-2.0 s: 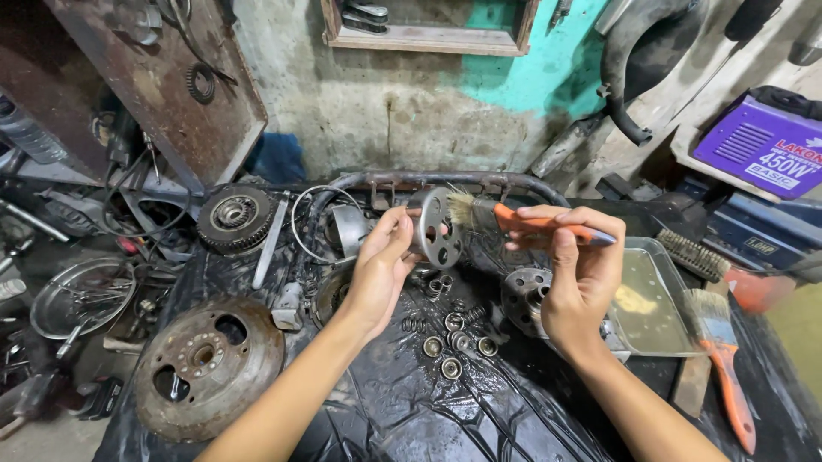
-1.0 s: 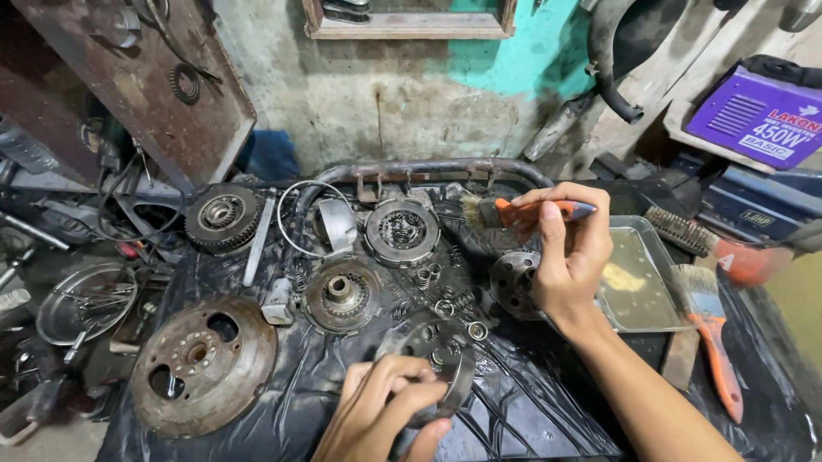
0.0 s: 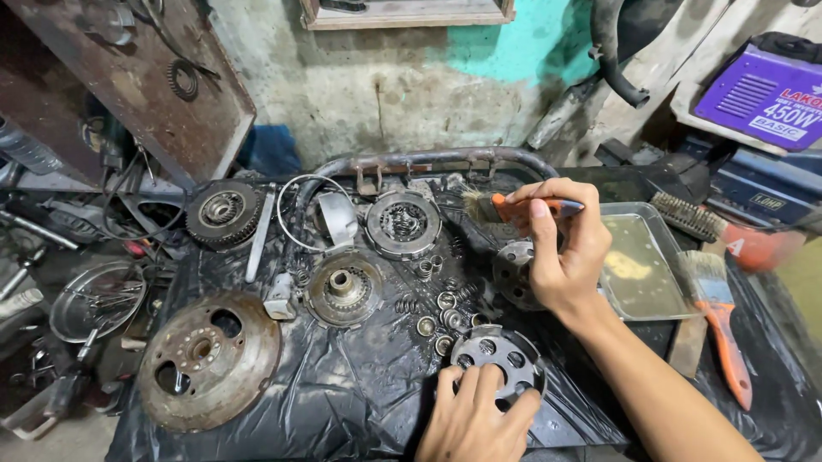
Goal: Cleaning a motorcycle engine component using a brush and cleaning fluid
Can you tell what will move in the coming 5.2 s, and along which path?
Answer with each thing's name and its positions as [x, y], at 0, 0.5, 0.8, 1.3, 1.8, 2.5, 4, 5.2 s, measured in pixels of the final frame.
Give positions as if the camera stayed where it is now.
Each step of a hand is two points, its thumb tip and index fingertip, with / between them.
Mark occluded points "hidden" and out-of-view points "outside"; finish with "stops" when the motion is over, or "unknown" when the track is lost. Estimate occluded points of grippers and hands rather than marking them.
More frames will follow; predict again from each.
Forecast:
round silver clutch plate with holes: [496, 368] [478, 333] [467, 318] stops
orange-handled paintbrush with wet bristles: [521, 207] [522, 207] [520, 209] [511, 219] [571, 219] [535, 208] [478, 295] [477, 290]
left hand: [514, 410]/[527, 401] [508, 369]/[512, 359] [505, 354]/[502, 332] [428, 360]/[424, 337] [413, 327]/[405, 315] [404, 313]/[398, 298] [446, 253]/[445, 250] [444, 252]/[441, 253]
right hand: [541, 205]/[540, 197] [542, 206]/[543, 200] [542, 211]/[542, 203] [525, 217]/[521, 208] [490, 262]/[483, 262] [464, 256]/[459, 248] [476, 296]/[482, 314] [475, 293]/[476, 311]

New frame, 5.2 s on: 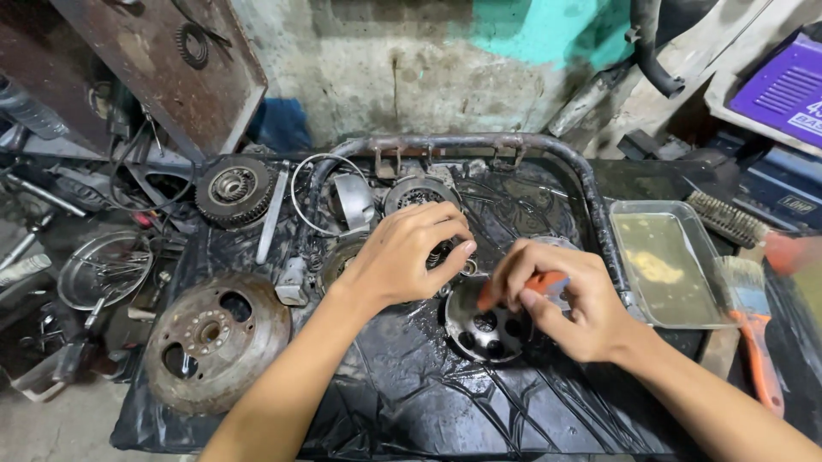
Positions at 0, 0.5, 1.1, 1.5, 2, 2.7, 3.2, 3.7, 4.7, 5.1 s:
orange-handled paintbrush with wet bristles: [511, 291] [521, 288] [527, 291] [521, 286] [518, 289] [529, 297] [524, 285] [539, 296] [528, 282] [525, 288]
left hand: [471, 245]/[465, 246] [477, 246]/[471, 240] [432, 233]/[429, 230] stops
right hand: [510, 295]/[507, 313] [536, 287]/[526, 299] [542, 285]/[534, 291] [541, 284]/[527, 287] [540, 289]/[533, 295] [541, 290]/[531, 295] [539, 282]/[523, 284] [558, 277]/[544, 277] [548, 269]/[529, 261] [547, 266]/[531, 260]

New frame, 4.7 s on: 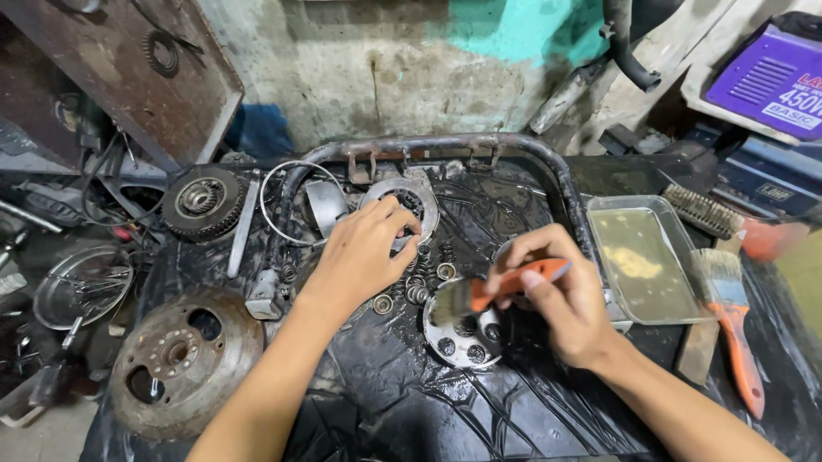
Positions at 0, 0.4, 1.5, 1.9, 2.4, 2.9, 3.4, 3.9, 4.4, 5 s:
orange-handled paintbrush with wet bristles: [502, 286] [501, 293] [497, 281] [498, 283] [495, 277] [517, 281] [513, 286] [491, 316] [491, 302] [505, 296]
right hand: [521, 273]/[503, 265] [521, 269]/[506, 263] [531, 245]/[518, 234] [525, 244]/[515, 226] [527, 241]/[515, 224] [539, 254]/[535, 239] [527, 267]/[526, 258] [502, 313]/[495, 305] [508, 296]/[500, 278] [530, 282]/[520, 268]

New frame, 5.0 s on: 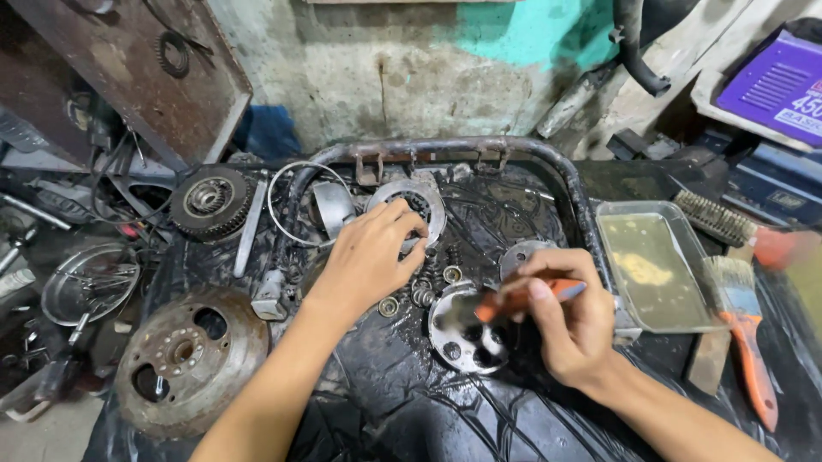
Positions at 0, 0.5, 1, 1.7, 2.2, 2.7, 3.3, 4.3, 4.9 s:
orange-handled paintbrush with wet bristles: [512, 300] [503, 313] [519, 311] [506, 294] [510, 308] [502, 317] [502, 313] [500, 299] [518, 310]
right hand: [539, 287]/[528, 272] [522, 296]/[508, 287] [544, 282]/[531, 275] [525, 284]/[520, 268] [530, 294]/[521, 282] [521, 313]/[510, 298] [522, 301]/[513, 293] [519, 292]/[510, 278] [534, 291]/[526, 284]

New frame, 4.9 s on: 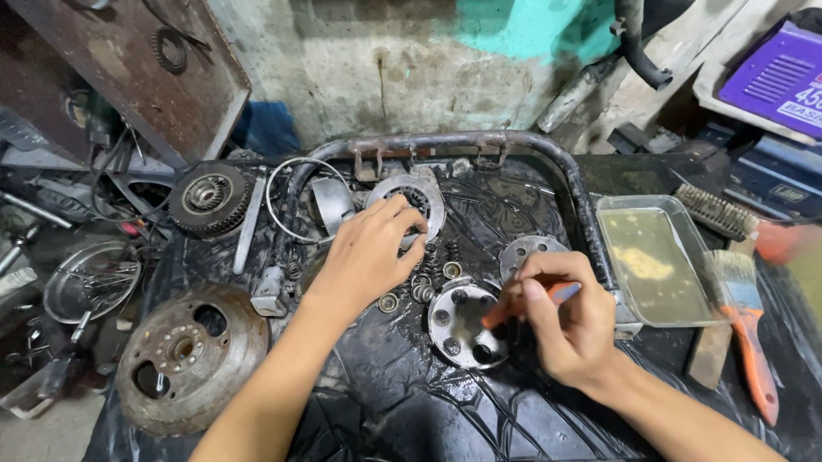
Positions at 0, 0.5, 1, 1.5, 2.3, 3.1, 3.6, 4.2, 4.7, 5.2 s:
orange-handled paintbrush with wet bristles: [516, 305] [495, 325] [489, 314] [483, 320] [514, 310] [520, 310] [488, 311] [494, 316] [484, 316] [507, 317]
right hand: [533, 287]/[524, 280] [504, 341]/[497, 326] [482, 346]/[486, 332] [483, 336]/[484, 318] [531, 297]/[523, 294] [535, 301]/[522, 292] [483, 334]/[482, 307] [496, 330]/[496, 312] [486, 335]/[490, 330] [530, 308]/[523, 317]

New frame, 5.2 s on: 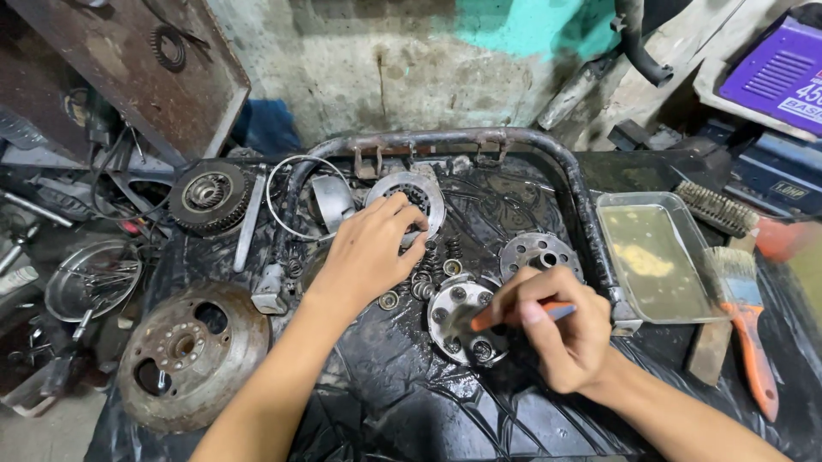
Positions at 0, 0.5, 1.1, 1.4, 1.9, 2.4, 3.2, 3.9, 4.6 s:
orange-handled paintbrush with wet bristles: [507, 314] [495, 308] [509, 315] [510, 312] [497, 310] [496, 305] [532, 301] [522, 311] [494, 296]
right hand: [530, 305]/[524, 314] [516, 310]/[509, 311] [532, 319]/[522, 312] [533, 314]/[523, 307] [520, 305]/[504, 298] [516, 304]/[502, 293] [551, 282]/[537, 269] [531, 283]/[511, 253] [499, 255]/[503, 230]

